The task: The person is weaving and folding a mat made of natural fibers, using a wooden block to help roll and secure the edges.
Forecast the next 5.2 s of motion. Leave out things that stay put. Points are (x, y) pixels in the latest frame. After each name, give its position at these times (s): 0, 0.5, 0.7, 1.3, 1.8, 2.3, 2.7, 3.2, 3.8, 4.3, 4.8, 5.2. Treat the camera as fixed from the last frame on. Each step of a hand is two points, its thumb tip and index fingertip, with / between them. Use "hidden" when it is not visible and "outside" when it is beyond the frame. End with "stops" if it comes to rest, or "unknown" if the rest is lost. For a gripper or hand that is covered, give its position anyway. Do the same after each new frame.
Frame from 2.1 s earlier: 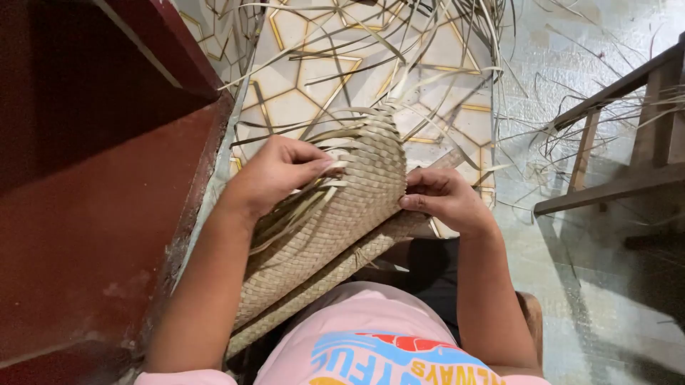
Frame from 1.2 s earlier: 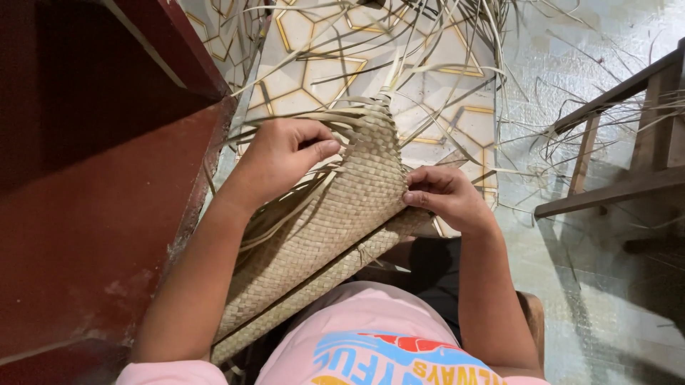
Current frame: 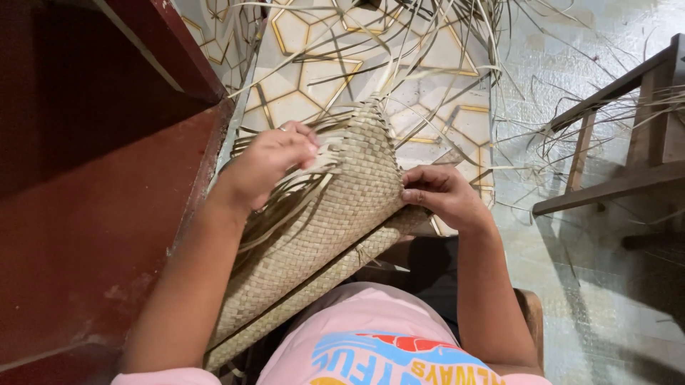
woven palm leaf mat: (321, 230) (322, 231) (321, 233) (319, 234) (322, 233) (331, 234) (330, 235) (331, 230) (320, 235) (346, 229) (322, 241) (335, 256)
left hand: (315, 152)/(306, 172) (330, 165)/(332, 157) (332, 157)/(330, 158) (304, 157)/(297, 162) (330, 152)/(350, 143) (398, 177)/(379, 177) (385, 162)/(366, 168) (384, 159)/(365, 165) (406, 106)/(425, 98) (350, 182)/(370, 177) (395, 172)/(387, 173) (425, 161)/(427, 154)
right hand: (401, 197)/(398, 187) (404, 198)/(401, 183) (388, 190)/(390, 174) (383, 166)/(380, 166) (404, 173)/(392, 165) (404, 177)/(397, 172) (431, 204)/(402, 187) (449, 209)/(424, 212) (377, 176)/(383, 175) (420, 144)/(398, 153) (388, 209)/(406, 204) (472, 151)/(470, 146)

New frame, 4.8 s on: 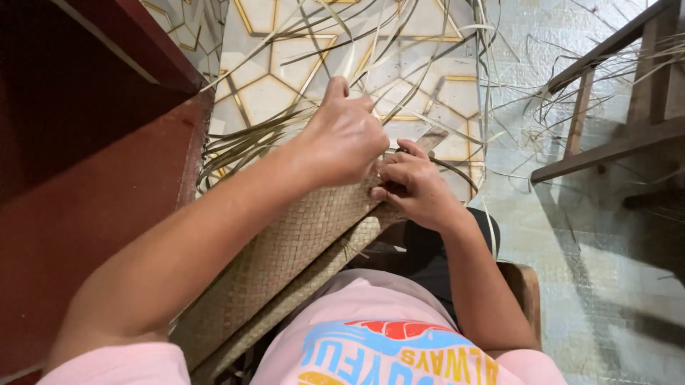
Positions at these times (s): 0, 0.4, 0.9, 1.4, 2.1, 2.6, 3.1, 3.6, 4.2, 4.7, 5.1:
woven palm leaf mat: (300, 235) (307, 254) (296, 218) (292, 207) (290, 209) (288, 214) (284, 221) (286, 222) (284, 222) (286, 224) (284, 218)
black rubber tie: hidden (404, 175) (408, 173) (411, 147) (410, 154) (417, 145) (417, 143) (420, 142) (473, 283) hidden hidden
left hand: (372, 155)/(363, 157) (396, 143)/(398, 135) (427, 201)/(379, 171) (401, 190)/(391, 154) (399, 182)/(389, 161) (409, 188)/(384, 165) (407, 188)/(385, 162) (411, 188)/(385, 161) (408, 190)/(384, 161) (413, 194)/(389, 150) (416, 182)/(382, 145)
right hand: (367, 196)/(386, 188) (454, 125)/(451, 120) (431, 182)/(423, 181) (429, 128)/(437, 123) (420, 184)/(390, 146) (437, 158)/(468, 121) (448, 142)/(476, 118) (429, 154)/(433, 151) (487, 270)/(486, 266) (459, 299)/(472, 300) (459, 309)/(458, 303)

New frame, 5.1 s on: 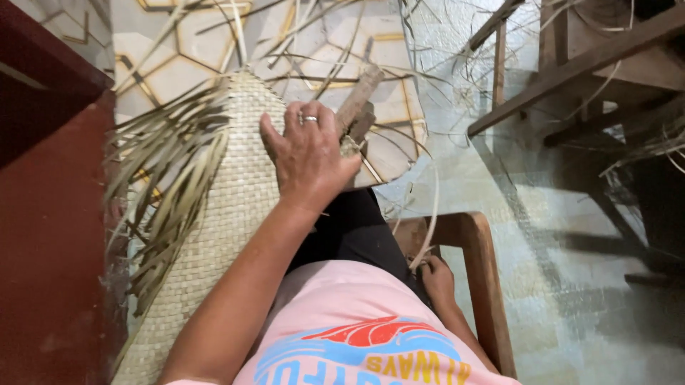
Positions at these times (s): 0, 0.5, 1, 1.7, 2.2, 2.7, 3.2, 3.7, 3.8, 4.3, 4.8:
woven palm leaf mat: (230, 209) (234, 211) (231, 213) (228, 229) (262, 208) (230, 214) (174, 193) (48, 141) (33, 169) (166, 98) (344, 54)
wide wooden slat: (359, 98) (359, 98) (359, 98) outside outside outside outside outside outside (65, 366) (209, 201)
narrow wooden stick: (363, 122) (363, 122) (363, 122) (233, 321) outside outside outside outside outside outside (241, 207)
black rubber tie: hidden hidden hidden outside outside outside outside outside outside outside (229, 199)
loose palm leaf strip: (432, 219) (433, 214) (539, 208) hidden hidden hidden hidden hidden hidden hidden hidden
left hand: (363, 146)/(322, 113) (368, 144)/(325, 118) (363, 155)/(320, 109) (325, 190)/(296, 146) outside outside outside (220, 255)/(260, 258) (224, 190)/(243, 190) (176, 97)/(155, 111) (171, 134)/(179, 150)
right hand: (425, 265)/(423, 260) (414, 274)/(407, 246) (579, 168)/(569, 190) (357, 139)/(327, 119) (359, 137)/(335, 124) (342, 210)/(333, 206) (226, 208)/(201, 189) (143, 116)/(112, 69) (150, 89)/(117, 36) outside (414, 65)/(404, 33)

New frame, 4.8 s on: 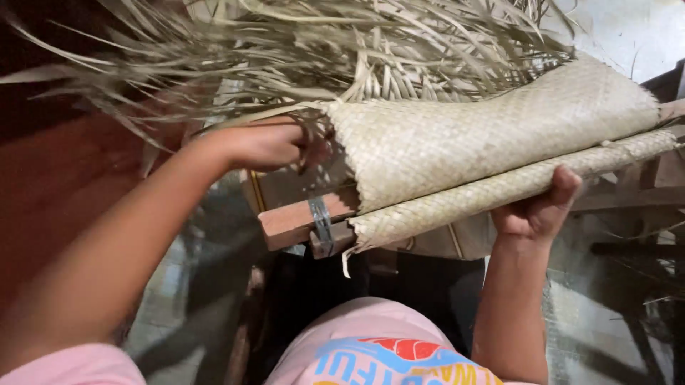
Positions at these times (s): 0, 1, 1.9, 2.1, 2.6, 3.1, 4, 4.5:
woven palm leaf mat: (492, 139) (458, 136) (445, 132) (442, 132) (437, 133) (450, 134) (458, 127) (459, 122)
wide wooden slat: (300, 219) (326, 206) hidden hidden (290, 224) (297, 223) (301, 231) (417, 212)
narrow wooden stick: (334, 238) (327, 219) hidden hidden (322, 207) (323, 207) (325, 216) outside
black rubber tie: (320, 225) (319, 215) (316, 215) (317, 224) (258, 236) (273, 299) hidden hidden
left hand: (299, 154)/(299, 169) (326, 236)/(319, 195) (323, 234)/(316, 187) (329, 238)/(316, 196) (272, 254)/(264, 215) (268, 298)/(262, 258) (295, 295)/(298, 280) (338, 213)/(340, 193)
right hand: (559, 170)/(547, 133) (441, 206)/(451, 188) (345, 240)/(334, 195) (349, 238)/(339, 197) (348, 242)/(342, 197) (353, 234)/(342, 193) (353, 238)/(342, 203) (436, 208)/(428, 152)

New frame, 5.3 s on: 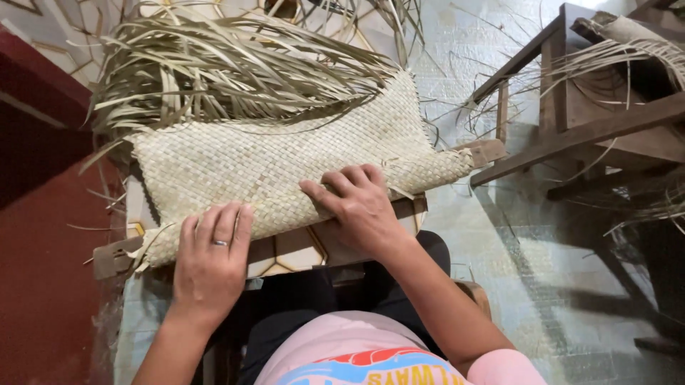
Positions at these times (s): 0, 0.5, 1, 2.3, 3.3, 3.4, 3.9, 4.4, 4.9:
woven palm leaf mat: (289, 160) (290, 157) (280, 125) (290, 148) (276, 154) (277, 150) (286, 165) (282, 162) (281, 159)
wide wooden slat: (487, 151) (484, 148) (461, 119) stops
narrow wooden stick: (116, 258) (122, 254) (489, 114) (136, 234) (140, 262) (138, 262) (145, 262) stops
left hand: (234, 235)/(247, 209) (254, 224)/(261, 203) (231, 171)/(242, 157) (262, 219)/(260, 204) (275, 253)/(267, 229) (274, 253)/(265, 229) (273, 208)/(228, 170) (267, 182)/(215, 146) (234, 202)/(225, 190)
right hand: (329, 210)/(304, 184) (337, 213)/(321, 188) (386, 162)/(374, 121) (366, 205)/(372, 179) (355, 227)/(346, 221) (327, 232)/(311, 226) (299, 241)/(282, 219) (292, 217)/(286, 206) (194, 147)/(205, 158)

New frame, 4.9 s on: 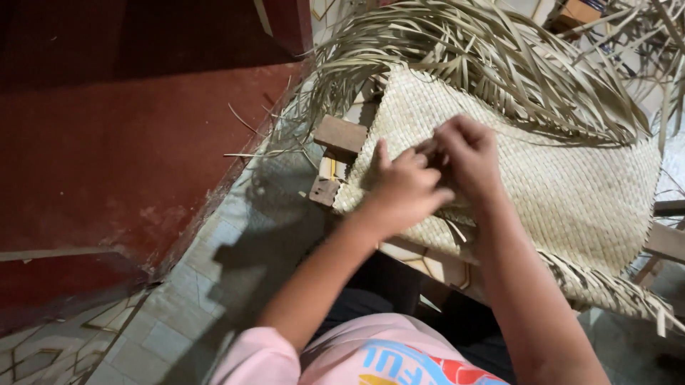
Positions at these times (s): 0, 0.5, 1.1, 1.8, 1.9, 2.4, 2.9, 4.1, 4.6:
woven palm leaf mat: (508, 182) (510, 174) (510, 170) (506, 174) (506, 175) (514, 169) (513, 162) (495, 159) (500, 163)
wide wooden slat: (666, 242) (666, 242) (666, 242) (663, 245) (663, 245) (661, 248) (677, 247) outside outside
narrow wooden stick: (324, 191) (324, 191) (324, 191) (324, 191) hidden hidden hidden outside outside
left hand: (433, 191)/(426, 174) (377, 135)/(379, 124) (371, 142)/(361, 148) (363, 153)/(358, 156) (362, 149)/(354, 156) (372, 134)/(371, 136) stops
right hand: (438, 125)/(439, 139) (419, 160)/(431, 173) (413, 155)/(421, 161) (401, 161)/(413, 155) (404, 162)/(413, 155) (406, 162)/(411, 156) (420, 144)/(427, 146) (501, 126)/(500, 115) (499, 107)/(499, 102)

